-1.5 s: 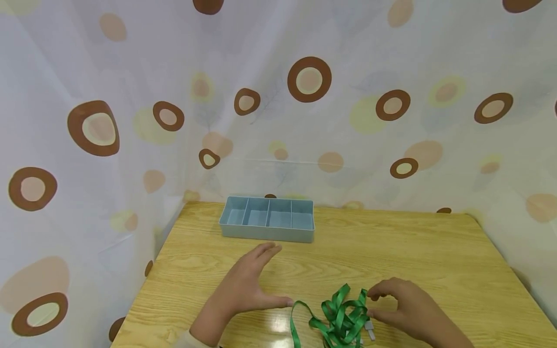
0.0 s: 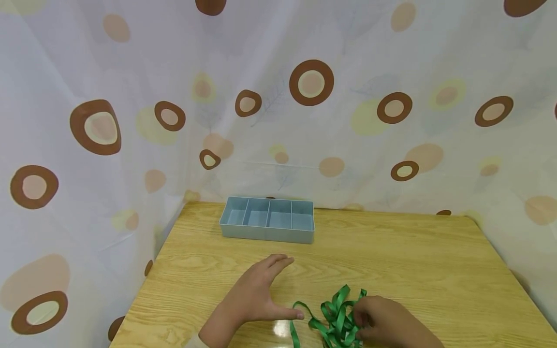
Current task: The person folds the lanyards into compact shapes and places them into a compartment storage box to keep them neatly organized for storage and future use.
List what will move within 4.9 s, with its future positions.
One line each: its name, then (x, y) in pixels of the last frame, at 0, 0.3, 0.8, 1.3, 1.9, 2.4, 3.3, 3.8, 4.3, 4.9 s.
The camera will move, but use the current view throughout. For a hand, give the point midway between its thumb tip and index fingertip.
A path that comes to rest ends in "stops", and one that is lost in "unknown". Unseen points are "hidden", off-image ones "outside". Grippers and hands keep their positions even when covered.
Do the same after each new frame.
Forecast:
green lanyard with white clip: (348, 315) (347, 314) (346, 314) (348, 312) (348, 311) (349, 310) (349, 309) (344, 304) (338, 297) (337, 298)
left hand: (304, 280) (304, 279) (303, 280) (302, 279) (303, 280) (303, 280) (306, 281) (321, 279) (341, 272) (344, 275)
right hand: (361, 329) (360, 330) (363, 323) (363, 316) (366, 311) (369, 310) (367, 302) (349, 283) (340, 273) (342, 268)

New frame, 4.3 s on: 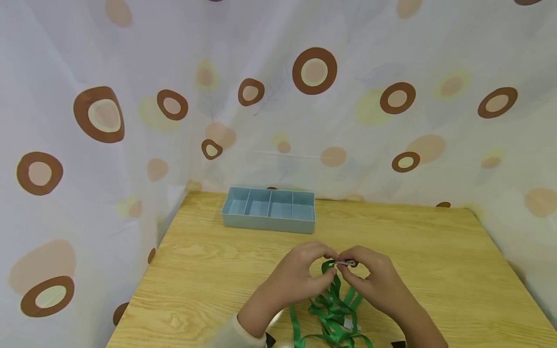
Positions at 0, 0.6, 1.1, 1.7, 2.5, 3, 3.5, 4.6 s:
green lanyard with white clip: (339, 284) (338, 286) (338, 283) (339, 279) (336, 277) (335, 276) (339, 265) (330, 265)
left hand: (342, 261) (345, 263) (344, 254) (339, 247) (336, 250) (334, 248) (321, 236) (293, 217)
right hand: (341, 262) (343, 257) (339, 261) (344, 253) (336, 259) (334, 258) (346, 263) (356, 293)

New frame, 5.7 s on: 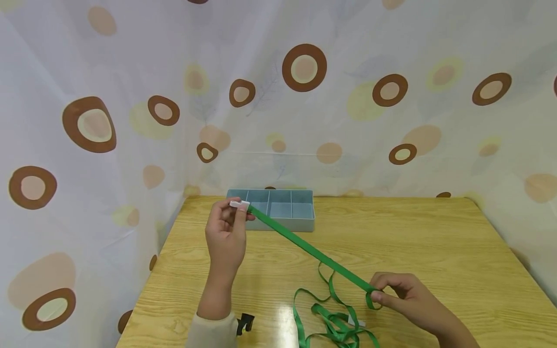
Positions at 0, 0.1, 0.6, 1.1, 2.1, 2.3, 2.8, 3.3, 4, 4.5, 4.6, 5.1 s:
green lanyard with white clip: (317, 254) (315, 253) (310, 251) (309, 251) (315, 247) (318, 248) (315, 263) (308, 270) (310, 275) (310, 273) (312, 271) (315, 264)
left hand: (251, 203) (247, 202) (234, 202) (224, 203) (224, 204) (228, 204) (246, 207) (270, 213) (298, 220) (312, 227) (315, 229) (319, 232)
right hand: (378, 293) (379, 293) (390, 293) (405, 288) (417, 274) (419, 269) (407, 262) (377, 251) (345, 244) (329, 243) stops

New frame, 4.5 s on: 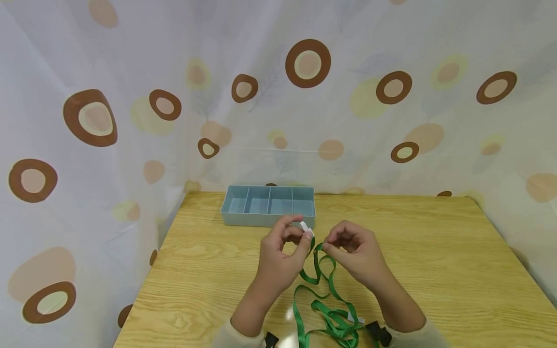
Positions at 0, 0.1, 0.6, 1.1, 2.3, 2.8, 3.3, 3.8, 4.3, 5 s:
green lanyard with white clip: (312, 271) (313, 269) (317, 261) (317, 257) (310, 251) (303, 241) (296, 233) (292, 225) stops
left hand: (314, 224) (317, 226) (321, 230) (323, 233) (311, 216) (299, 209) (280, 205) (268, 204) (262, 204) (261, 205)
right hand: (331, 241) (329, 240) (329, 240) (331, 238) (315, 248) (313, 261) (320, 259) (329, 249) (340, 244) (348, 238)

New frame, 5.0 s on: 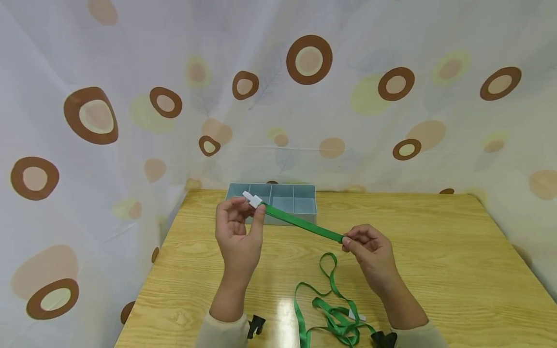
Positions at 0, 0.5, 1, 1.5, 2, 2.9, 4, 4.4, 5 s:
green lanyard with white clip: (296, 220) (300, 222) (303, 231) (305, 237) (312, 242) (319, 241) (318, 242) (311, 236) (318, 238)
left hand: (262, 203) (266, 204) (271, 206) (286, 211) (304, 219) (321, 229) (321, 229) (313, 222) (319, 227)
right hand: (349, 236) (355, 236) (356, 236) (352, 233) (343, 235) (333, 237) (331, 237) (325, 244) (325, 244)

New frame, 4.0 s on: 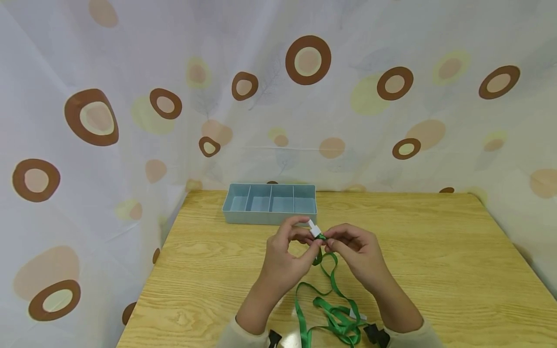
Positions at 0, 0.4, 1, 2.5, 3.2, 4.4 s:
right hand: (331, 236) (325, 244) (325, 243) (323, 247) (325, 249) (326, 250)

